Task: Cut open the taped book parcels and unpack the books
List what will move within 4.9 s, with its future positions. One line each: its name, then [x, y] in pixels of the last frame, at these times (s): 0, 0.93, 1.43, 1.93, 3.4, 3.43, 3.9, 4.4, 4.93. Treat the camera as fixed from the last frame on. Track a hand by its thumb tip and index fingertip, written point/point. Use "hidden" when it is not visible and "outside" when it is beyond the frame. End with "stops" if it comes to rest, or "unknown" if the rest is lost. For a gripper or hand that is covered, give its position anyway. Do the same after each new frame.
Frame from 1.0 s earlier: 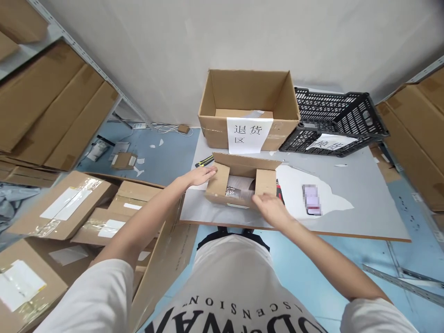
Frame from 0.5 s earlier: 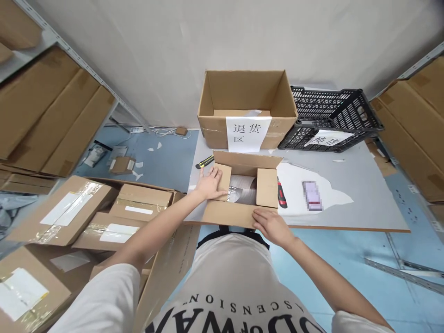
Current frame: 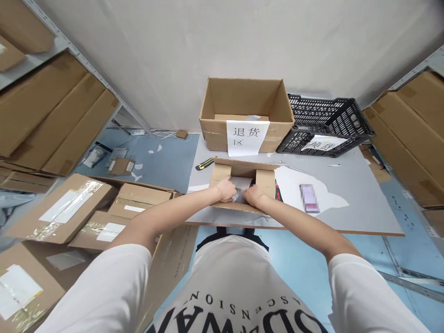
dark-covered book: [240, 192] [240, 192] [240, 192] [235, 183] [235, 180] [235, 179] [235, 172] [248, 157] [239, 162]
white foam wrapping sheet: [240, 187] [240, 187] [240, 187] [237, 177] [240, 180] [239, 179] [236, 167] [254, 163] [243, 176]
left hand: [232, 202]/[230, 199] [222, 213]/[207, 180] [224, 200]/[209, 173] [231, 193]/[217, 174] [231, 193]/[220, 177] [231, 193]/[220, 177] [230, 193]/[216, 173] unknown
right hand: [248, 197]/[246, 199] [264, 214]/[278, 185] [266, 200]/[276, 174] [250, 187]/[250, 171] [247, 174]/[248, 173] [247, 174]/[248, 172] [245, 162]/[248, 159] [285, 170]/[276, 166] [272, 179]/[268, 178]

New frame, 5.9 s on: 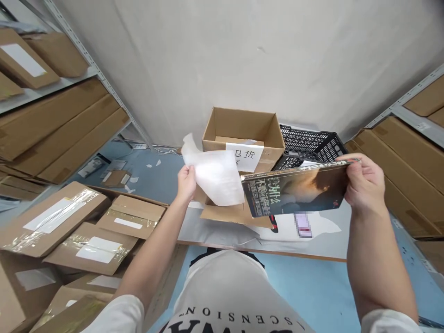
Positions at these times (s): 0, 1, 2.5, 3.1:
dark-covered book: [296, 190] [255, 198] [254, 185] [249, 181]
white foam wrapping sheet: [215, 174] [191, 202] stops
right hand: [344, 164]/[331, 161] [260, 162]/[255, 167] [270, 190]/[263, 187] [266, 195]/[262, 186]

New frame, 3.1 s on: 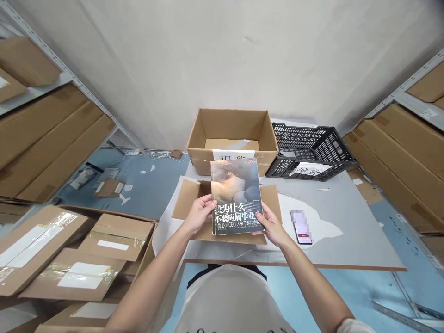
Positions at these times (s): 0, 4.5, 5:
left hand: [218, 203]/[221, 198] outside outside
right hand: [256, 214]/[253, 201] outside outside

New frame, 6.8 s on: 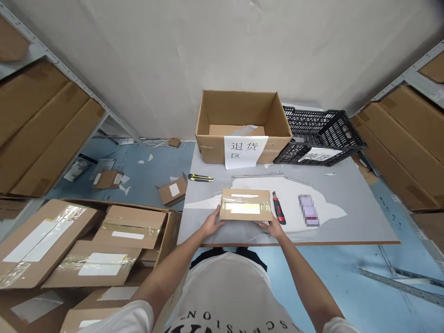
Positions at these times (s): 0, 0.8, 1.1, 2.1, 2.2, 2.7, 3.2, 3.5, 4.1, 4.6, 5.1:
left hand: [224, 221]/[222, 206] [229, 211]/[228, 204] [230, 211]/[228, 204] [228, 225]/[227, 217] [229, 224]/[229, 218] [227, 221]/[229, 217] [226, 207]/[225, 209] [226, 209]/[226, 208] [223, 211]/[223, 208] [228, 229]/[229, 222] [225, 212]/[226, 211]
right hand: [260, 223]/[261, 212] [270, 213]/[267, 214] [270, 207]/[271, 217] [269, 230]/[269, 214] [267, 227]/[264, 218] [270, 223]/[266, 222] [274, 210]/[272, 217] [272, 209]/[272, 219] [274, 210]/[270, 213] [267, 231]/[266, 216] [271, 212]/[268, 213]

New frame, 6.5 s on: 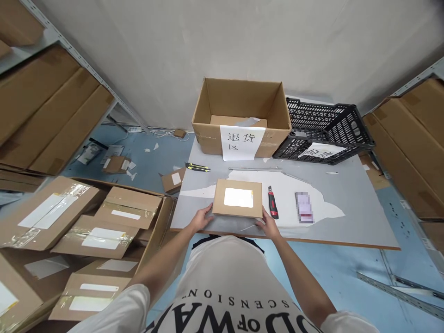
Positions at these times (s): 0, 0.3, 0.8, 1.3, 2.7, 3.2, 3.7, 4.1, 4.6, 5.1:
red and black utility knife: [273, 203] [273, 203] [273, 203] [273, 203] [271, 195] [229, 179] [212, 191] [213, 190] [216, 191] [234, 190]
left hand: [215, 217]/[215, 205] [217, 215]/[220, 208] [215, 191]/[216, 195] [220, 199]/[219, 192] [229, 216]/[231, 201] [231, 218]/[231, 201] [231, 219]/[231, 201] stops
right hand: [257, 222]/[260, 206] [256, 217]/[255, 208] [261, 199]/[262, 206] [261, 197]/[260, 203] [268, 205]/[273, 199] [250, 188]/[243, 174] [240, 194]/[227, 187] [236, 193]/[225, 187] [239, 194]/[226, 188] [252, 194]/[239, 190]

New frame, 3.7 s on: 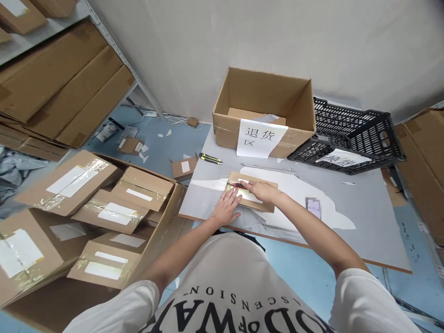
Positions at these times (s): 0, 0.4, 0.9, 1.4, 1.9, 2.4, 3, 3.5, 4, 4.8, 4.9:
red and black utility knife: [242, 186] [246, 185] [249, 186] [270, 188] [304, 196] [317, 202] [311, 215] [310, 216] [312, 220] [317, 234] [319, 218]
left hand: [240, 214]/[242, 196] [240, 216]/[242, 196] [239, 218]/[242, 196] [240, 217]/[242, 196] [241, 217]/[242, 196] [241, 217]/[242, 196] [245, 208]/[242, 184] [247, 208]/[241, 182] [247, 208]/[240, 182] [246, 206]/[239, 181] [242, 202]/[229, 180]
right hand: [253, 191]/[240, 182] [249, 190]/[239, 182] [252, 191]/[240, 183] [266, 193]/[253, 187] [302, 203]/[282, 196] [316, 212]/[297, 200] [291, 216]/[289, 206] [291, 219]/[288, 207] [292, 225]/[287, 213] [301, 233]/[298, 220] [302, 217]/[304, 205]

